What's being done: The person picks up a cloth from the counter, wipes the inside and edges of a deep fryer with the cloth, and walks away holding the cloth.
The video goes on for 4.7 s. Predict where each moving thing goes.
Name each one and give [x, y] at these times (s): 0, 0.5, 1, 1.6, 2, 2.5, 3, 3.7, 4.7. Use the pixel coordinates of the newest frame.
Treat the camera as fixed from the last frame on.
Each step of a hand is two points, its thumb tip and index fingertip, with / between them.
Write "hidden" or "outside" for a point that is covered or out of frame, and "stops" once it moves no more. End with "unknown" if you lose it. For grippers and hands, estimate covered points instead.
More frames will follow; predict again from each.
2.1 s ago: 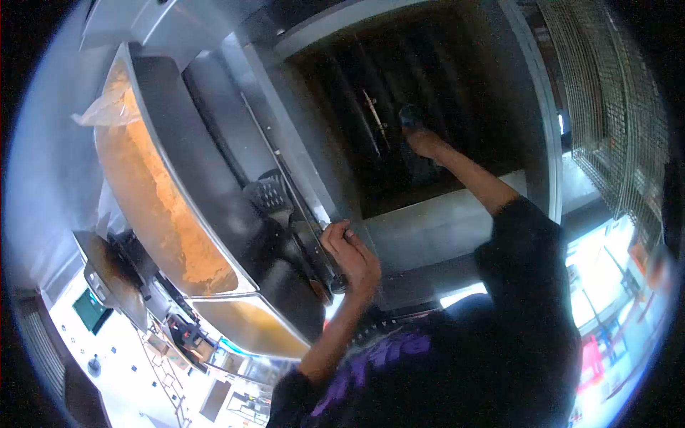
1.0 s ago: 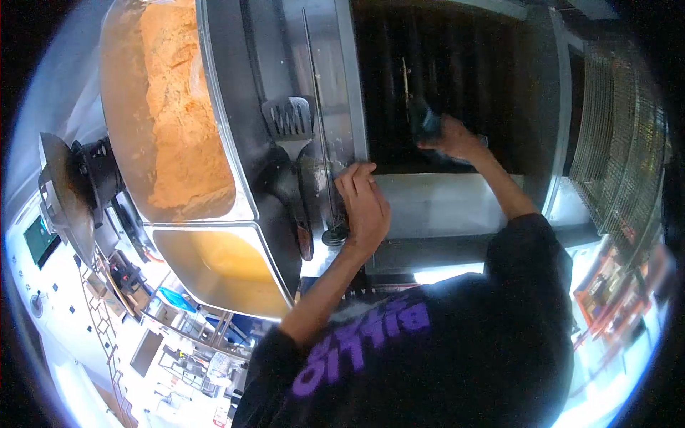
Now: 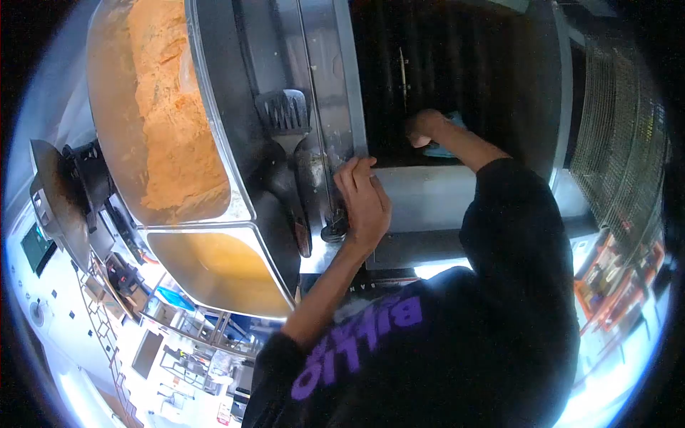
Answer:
dark teal cloth: [441, 139] [381, 53] [406, 115] [369, 36] [381, 125] [469, 18] [507, 46] [402, 176] [519, 172]
right hand: [419, 138]/[422, 138] [367, 36]/[367, 25] [383, 147]/[383, 143] [366, 41]/[372, 34] [378, 120]/[387, 102] [494, 24]/[489, 22] [514, 67]/[509, 51] [409, 175]/[392, 158] [513, 189]/[515, 167]

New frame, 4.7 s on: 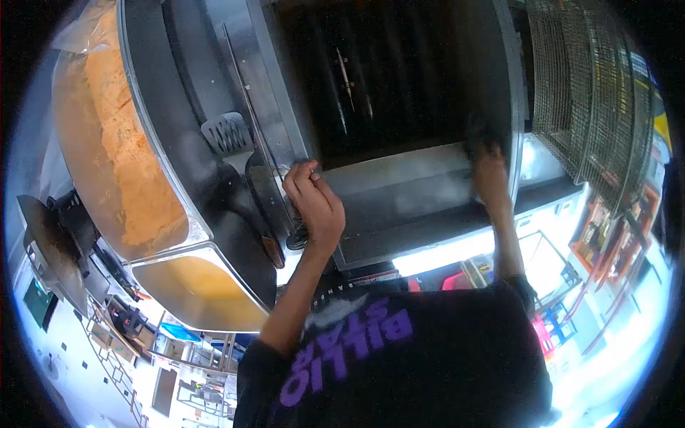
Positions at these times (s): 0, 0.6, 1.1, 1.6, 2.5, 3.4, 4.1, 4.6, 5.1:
dark teal cloth: [478, 144] [377, 206] [376, 133] [365, 26] hidden hidden hidden hidden hidden
left hand: [315, 177]/[313, 164] [315, 177]/[312, 163] [313, 178]/[312, 166] [314, 179]/[311, 167] [315, 184]/[311, 173] [313, 182]/[311, 170] [312, 189]/[307, 183] [310, 187]/[305, 180] [309, 186]/[302, 180]
right hand: [475, 163]/[473, 140] [407, 208]/[386, 190] [376, 127]/[368, 120] [359, 36]/[364, 18] [359, 38]/[365, 34] [378, 67]/[375, 69] unknown

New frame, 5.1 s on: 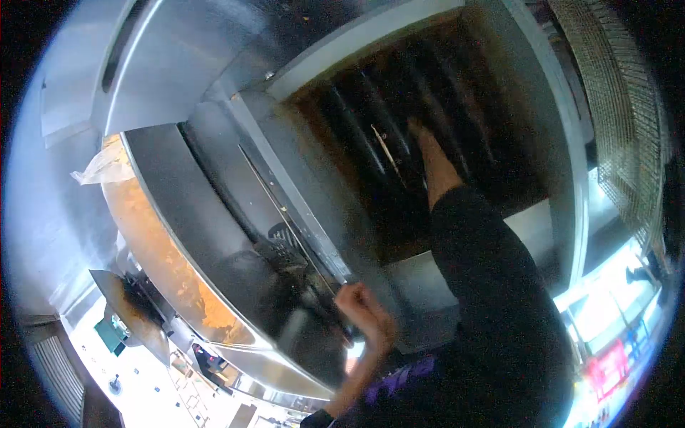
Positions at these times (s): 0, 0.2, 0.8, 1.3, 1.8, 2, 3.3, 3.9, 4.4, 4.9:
left hand: [363, 292]/[356, 287] [365, 291]/[359, 286] [363, 294]/[357, 290] [366, 292]/[360, 290] [369, 291]/[361, 289] [369, 296]/[362, 293] [372, 295]/[366, 295] [372, 291]/[368, 289] [367, 299]/[360, 298] [371, 295]/[368, 296]

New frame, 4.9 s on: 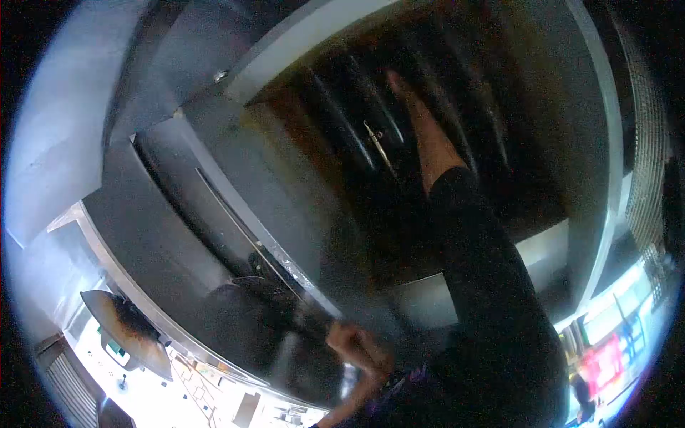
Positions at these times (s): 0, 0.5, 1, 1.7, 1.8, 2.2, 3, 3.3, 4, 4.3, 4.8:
dark teal cloth: hidden hidden hidden hidden hidden hidden hidden hidden hidden [452, 201] [483, 386]
left hand: [362, 328]/[358, 330] [360, 329]/[357, 330] [363, 332]/[358, 330] [356, 331]/[348, 329] [352, 335]/[343, 333] [362, 323]/[355, 318] [357, 327]/[351, 322] [355, 325]/[350, 321] [356, 328]/[351, 322] [356, 330]/[354, 323] [421, 364]/[420, 352]

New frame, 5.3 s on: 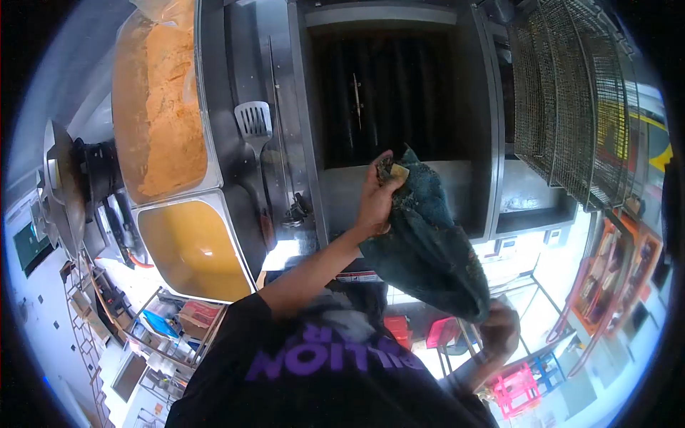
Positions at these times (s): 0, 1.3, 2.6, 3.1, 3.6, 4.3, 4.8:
dark teal cloth: [426, 241] [393, 223] [384, 54] [385, 80] [382, 131] [382, 129] [381, 89]
left hand: [400, 174]/[394, 155] [363, 230]/[361, 204] [352, 216]/[342, 199] stops
right hand: [512, 332]/[482, 327] [413, 244]/[414, 223] [378, 65]/[382, 60] [371, 79]/[374, 75] [366, 128]/[367, 125] [377, 131]/[375, 127] [371, 88]/[370, 81]

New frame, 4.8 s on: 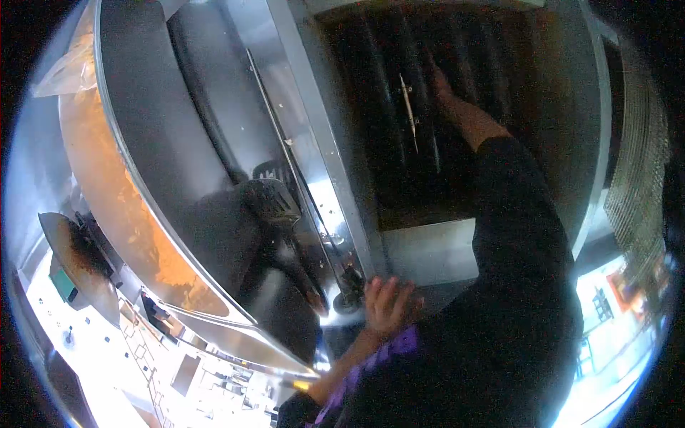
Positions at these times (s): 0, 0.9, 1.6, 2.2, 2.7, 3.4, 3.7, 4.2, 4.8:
dark teal cloth: [430, 80] [445, 147] [502, 263] [445, 333] [390, 392] [465, 341] [463, 340] [463, 343] [453, 340]
left hand: [418, 296]/[410, 284] [419, 294]/[408, 282] [414, 305]/[409, 292] [352, 376]/[351, 366] [325, 380]/[331, 374] [417, 257]/[421, 239] [414, 254]/[417, 238] [419, 274]/[424, 259] [369, 363]/[365, 352]
right hand: [418, 80]/[413, 68] [452, 162]/[437, 147] [494, 283]/[502, 264] [458, 352]/[462, 327] [418, 412]/[413, 394] [478, 372]/[480, 349] stops

